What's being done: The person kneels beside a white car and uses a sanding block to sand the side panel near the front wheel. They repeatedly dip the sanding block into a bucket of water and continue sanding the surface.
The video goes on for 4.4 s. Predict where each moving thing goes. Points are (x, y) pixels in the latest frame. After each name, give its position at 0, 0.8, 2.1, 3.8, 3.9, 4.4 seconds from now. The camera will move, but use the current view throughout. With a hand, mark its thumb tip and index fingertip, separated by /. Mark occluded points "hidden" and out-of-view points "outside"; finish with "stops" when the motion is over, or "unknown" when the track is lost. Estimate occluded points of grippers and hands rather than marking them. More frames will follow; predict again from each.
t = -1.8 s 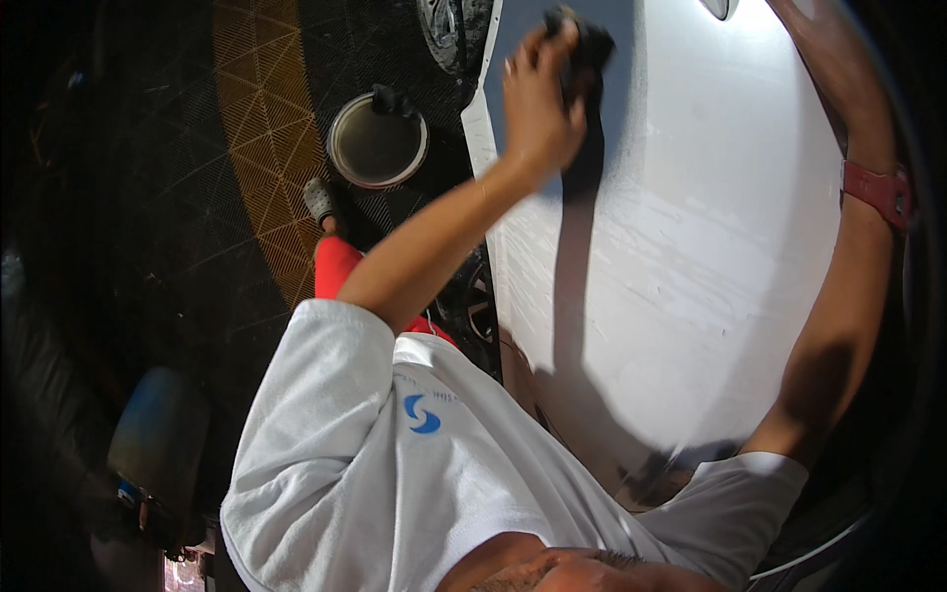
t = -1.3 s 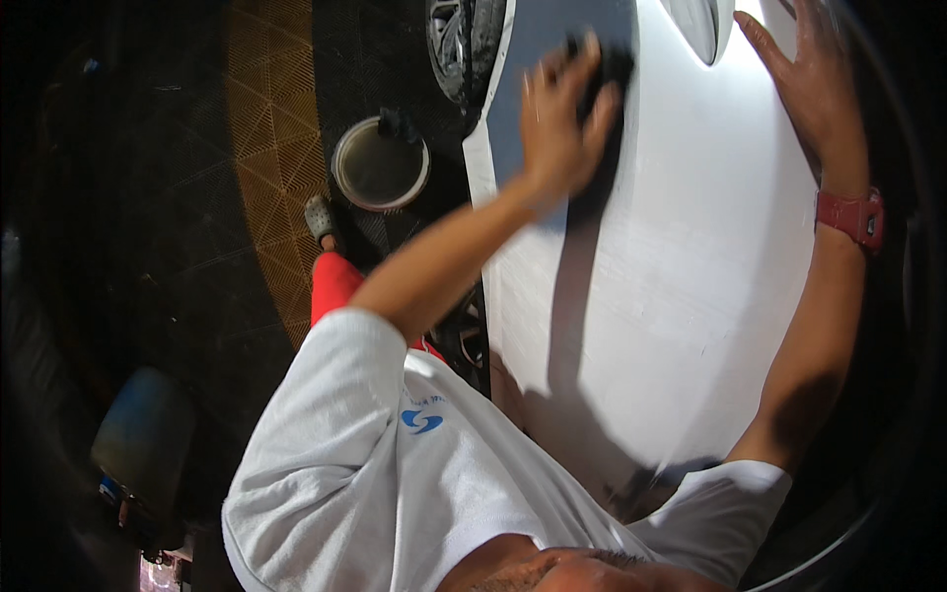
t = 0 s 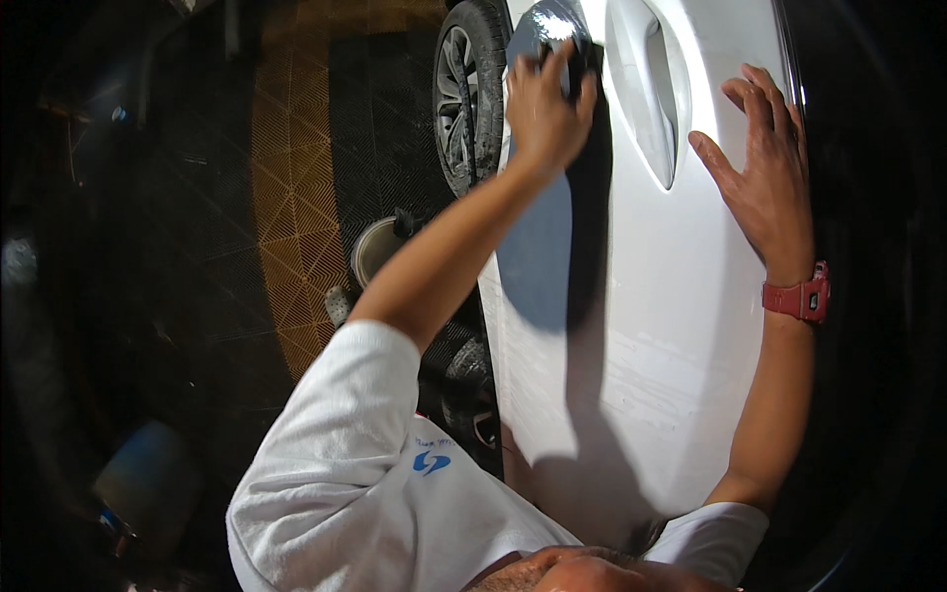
black sanding block with sandpaper: (573, 59) (546, 6) (503, 56) (529, 37) (574, 164) (583, 155)
left hand: (583, 64)/(557, 33) (570, 33)/(540, 8) (518, 81)/(495, 56) (545, 70)/(525, 32) (577, 168)/(572, 121) (594, 168)/(585, 123)
right hand: (700, 133)/(730, 82) (683, 122)/(708, 58) (697, 131)/(713, 64) (699, 127)/(712, 60) (698, 132)/(715, 67) unknown

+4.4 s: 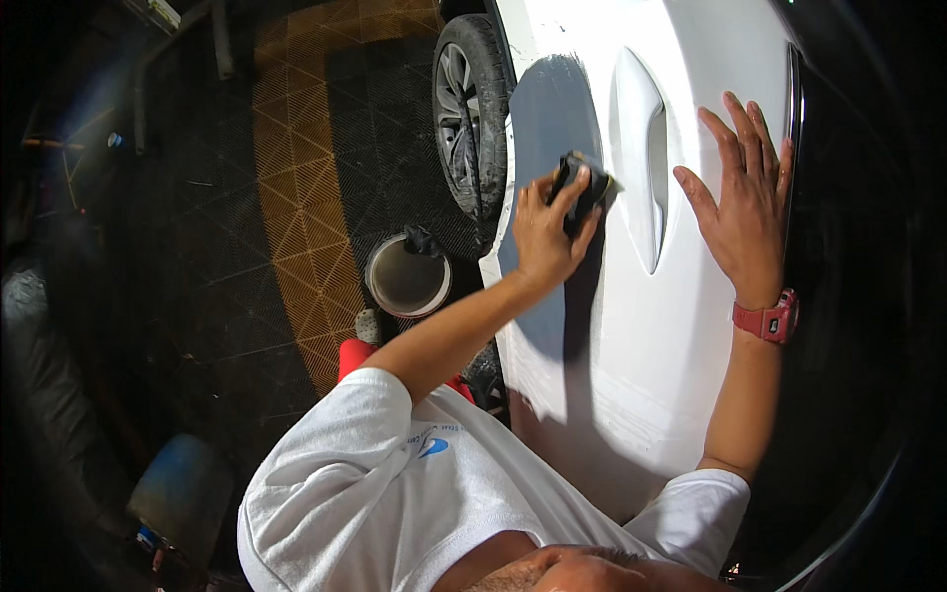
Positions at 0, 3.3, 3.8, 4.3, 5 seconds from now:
black sanding block with sandpaper: (583, 185) (500, 206) (521, 166) (531, 153) (528, 84)
left hand: (593, 196)/(585, 157) (511, 225)/(496, 206) (533, 192)/(517, 162) (541, 181)/(524, 149) (531, 96)/(512, 70)

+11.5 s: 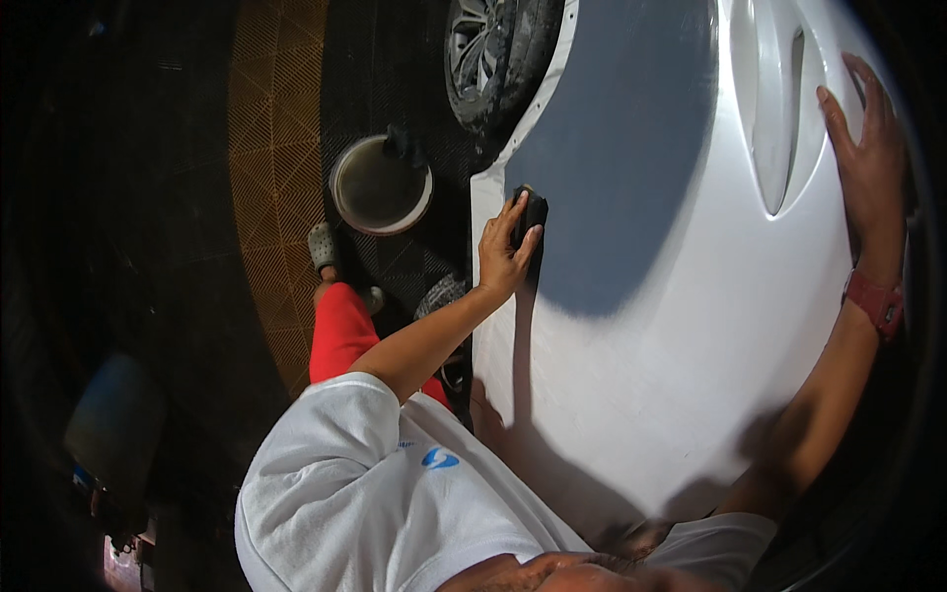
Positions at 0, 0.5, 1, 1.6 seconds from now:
black sanding block with sandpaper: (530, 212) (593, 87) outside outside
left hand: (539, 221)/(526, 184) (597, 103)/(588, 55) outside (664, 3)/outside
right hand: (831, 96)/(845, 57) (817, 110)/(841, 62) (808, 106)/(836, 58) (805, 94)/(832, 51)

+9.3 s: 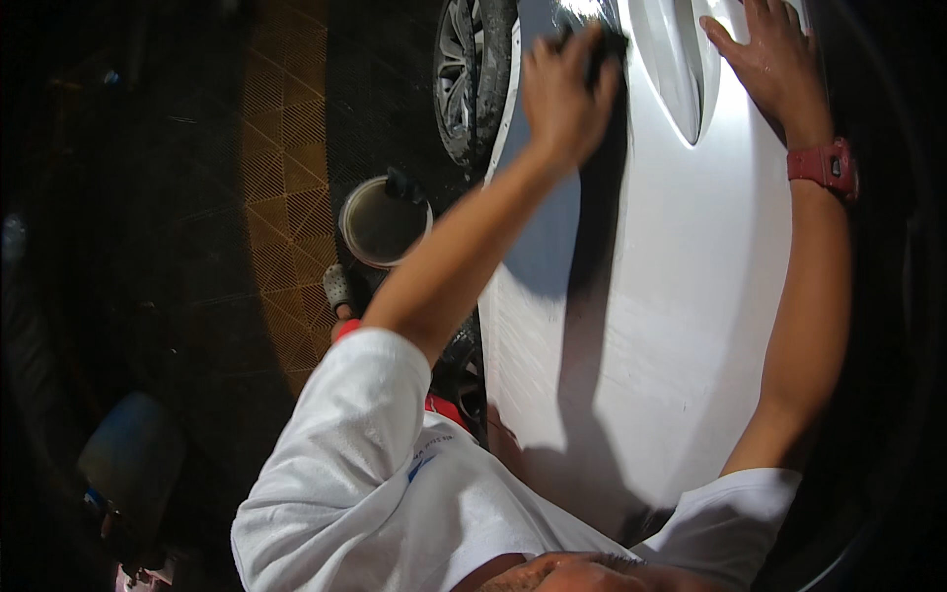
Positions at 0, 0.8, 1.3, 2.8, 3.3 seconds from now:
black sanding block with sandpaper: (598, 49) outside outside (494, 192) (526, 178)
left hand: (606, 77)/(588, 36) outside (553, 0)/outside (504, 192)/(485, 184) (534, 181)/(511, 156)
right hand: (739, 26)/outside (707, 38)/outside (711, 49)/(727, 1) unknown

